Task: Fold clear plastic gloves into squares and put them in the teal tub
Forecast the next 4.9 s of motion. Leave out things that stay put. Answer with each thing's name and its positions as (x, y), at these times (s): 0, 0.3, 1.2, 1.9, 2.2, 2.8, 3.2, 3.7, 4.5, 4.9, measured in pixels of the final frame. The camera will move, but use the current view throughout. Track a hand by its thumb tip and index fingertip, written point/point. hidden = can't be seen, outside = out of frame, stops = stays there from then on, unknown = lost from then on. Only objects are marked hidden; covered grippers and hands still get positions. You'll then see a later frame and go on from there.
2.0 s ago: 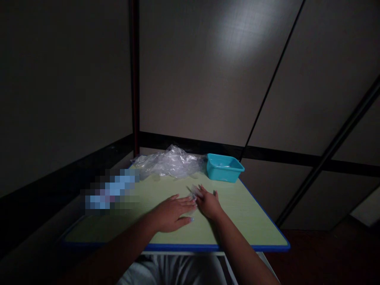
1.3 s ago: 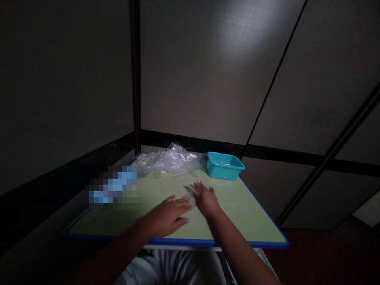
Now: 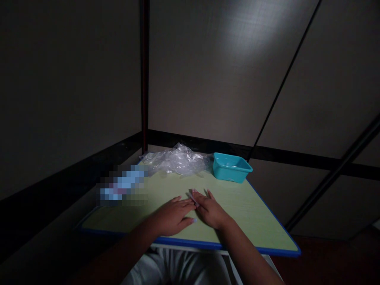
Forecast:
clear plastic glove: (194, 202) (193, 203) (192, 205) (193, 201) (194, 201) (189, 203) (191, 200) (191, 196) (191, 191) (191, 191)
left hand: (193, 222)/(199, 207) (191, 217)/(196, 208) (190, 214)/(194, 201) (192, 220)/(200, 207) (191, 221)/(199, 209) (192, 224)/(197, 215) (190, 202)/(196, 194) (204, 200)/(211, 183) (187, 176)/(188, 176) (180, 164)/(184, 172)
right hand: (197, 206)/(190, 192) (197, 206)/(189, 194) (192, 214)/(193, 188) (199, 197)/(193, 191) (202, 203)/(193, 190) (192, 203)/(190, 190) (189, 203)/(189, 189) (188, 200)/(183, 182) (193, 187)/(187, 182) (195, 191)/(192, 189)

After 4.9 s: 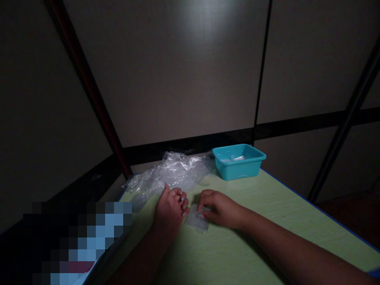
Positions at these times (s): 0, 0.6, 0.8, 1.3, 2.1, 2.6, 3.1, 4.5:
left hand: (171, 183)/(181, 193) (177, 185)/(173, 200) (180, 185)/(174, 200) (181, 185)/(176, 199) (184, 189)/(179, 198) (190, 198)/(182, 197) (194, 203)/(188, 194) (185, 189)/(193, 182)
right hand: (203, 216)/(199, 214) (200, 204)/(201, 206) (199, 205)/(204, 210) (200, 207)/(204, 213) (200, 208)/(205, 215) (200, 209)/(205, 216) (200, 209)/(204, 216) (205, 189)/(206, 195)

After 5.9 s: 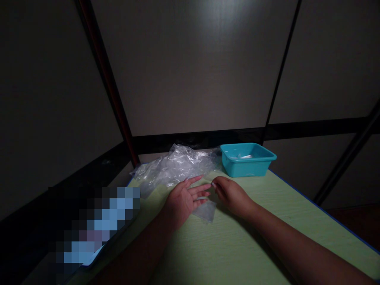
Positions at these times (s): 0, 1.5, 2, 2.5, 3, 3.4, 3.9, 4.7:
left hand: (189, 179)/(202, 177) (190, 179)/(204, 177) (187, 176)/(203, 176) (184, 176)/(201, 175) (183, 176)/(202, 175) (180, 174)/(201, 173) (180, 173)/(200, 173) (183, 176)/(204, 176)

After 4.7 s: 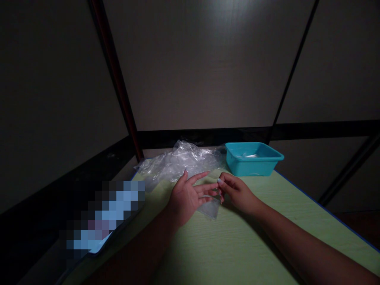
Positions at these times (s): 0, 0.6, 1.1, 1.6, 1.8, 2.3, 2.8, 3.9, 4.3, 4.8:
clear plastic glove: (208, 207) (208, 207) (202, 209) (203, 206) (203, 206) (207, 206) (210, 208) (208, 197) (208, 191) (207, 186)
left hand: (189, 172)/(209, 173) (197, 177)/(201, 177) (186, 174)/(195, 175) (187, 174)/(196, 176) (187, 174)/(196, 176) (198, 181)/(198, 180) (212, 211)/(209, 187) (208, 188)/(209, 188) (206, 185)/(206, 187) (204, 182)/(206, 181)
right hand: (218, 182)/(222, 189) (216, 186)/(212, 184) (204, 220)/(196, 194) (203, 228)/(193, 203) (203, 228)/(191, 206) (217, 189)/(215, 189) (219, 192)/(220, 196) (214, 189)/(217, 192) (214, 186)/(216, 188) (215, 184)/(215, 189)

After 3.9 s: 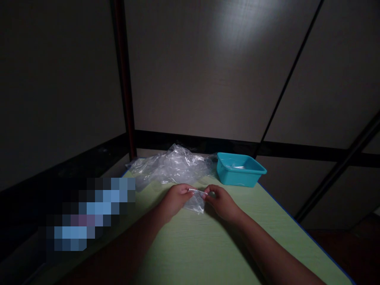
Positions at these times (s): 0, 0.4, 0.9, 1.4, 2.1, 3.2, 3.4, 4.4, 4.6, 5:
clear plastic glove: (197, 201) (197, 194) (197, 190) (198, 189) (204, 186) (239, 163) (245, 169) (244, 185) (241, 185) (237, 185)
teal plastic tub: (240, 169) (240, 169) (240, 169) (240, 169) (240, 169) (238, 175) (238, 183) (240, 192) stops
left hand: (197, 192)/(198, 192) (196, 189)/(196, 191) (195, 186)/(196, 186) (196, 186)/(197, 185) (198, 188)/(196, 186) (193, 182)/(196, 189) (194, 182)/(196, 189) (198, 191)/(200, 198) stops
right hand: (202, 194)/(205, 197) (203, 191)/(205, 193) (205, 189)/(204, 194) (205, 188)/(206, 193) (210, 183)/(212, 187) (241, 168)/(243, 170) (249, 175)/(248, 177) (252, 180)/(255, 184) (248, 180)/(251, 185) (248, 183)/(248, 180)

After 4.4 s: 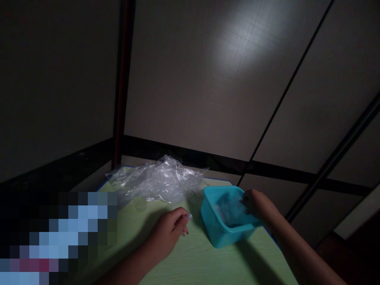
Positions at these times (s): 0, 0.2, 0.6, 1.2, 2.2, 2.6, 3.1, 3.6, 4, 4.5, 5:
clear plastic glove: (236, 211) (232, 209) (229, 209) (229, 208) (227, 210) (226, 213) (226, 213) hidden hidden hidden hidden
teal plastic tub: (230, 215) (230, 215) (230, 215) (230, 215) (230, 215) (230, 215) (234, 206) (227, 186) stops
left hand: (189, 216)/(190, 224) (190, 217)/(192, 225) (190, 218)/(193, 224) (191, 218)/(193, 224) (192, 218)/(193, 227) (189, 217)/(189, 224) (175, 212)/(177, 202) (171, 211)/(171, 197) (166, 206)/(168, 192) (168, 204)/(172, 195) (181, 211)/(186, 189)
right hand: (242, 202)/(245, 207) (238, 202)/(240, 207) (237, 206)/(238, 202) (236, 200)/(231, 201) (234, 214)/(228, 210) (238, 199)/(232, 199) (231, 220)/(229, 216) (226, 193)/(225, 190) (208, 197)/(206, 185) (179, 218)/(180, 199) (183, 212)/(192, 188)

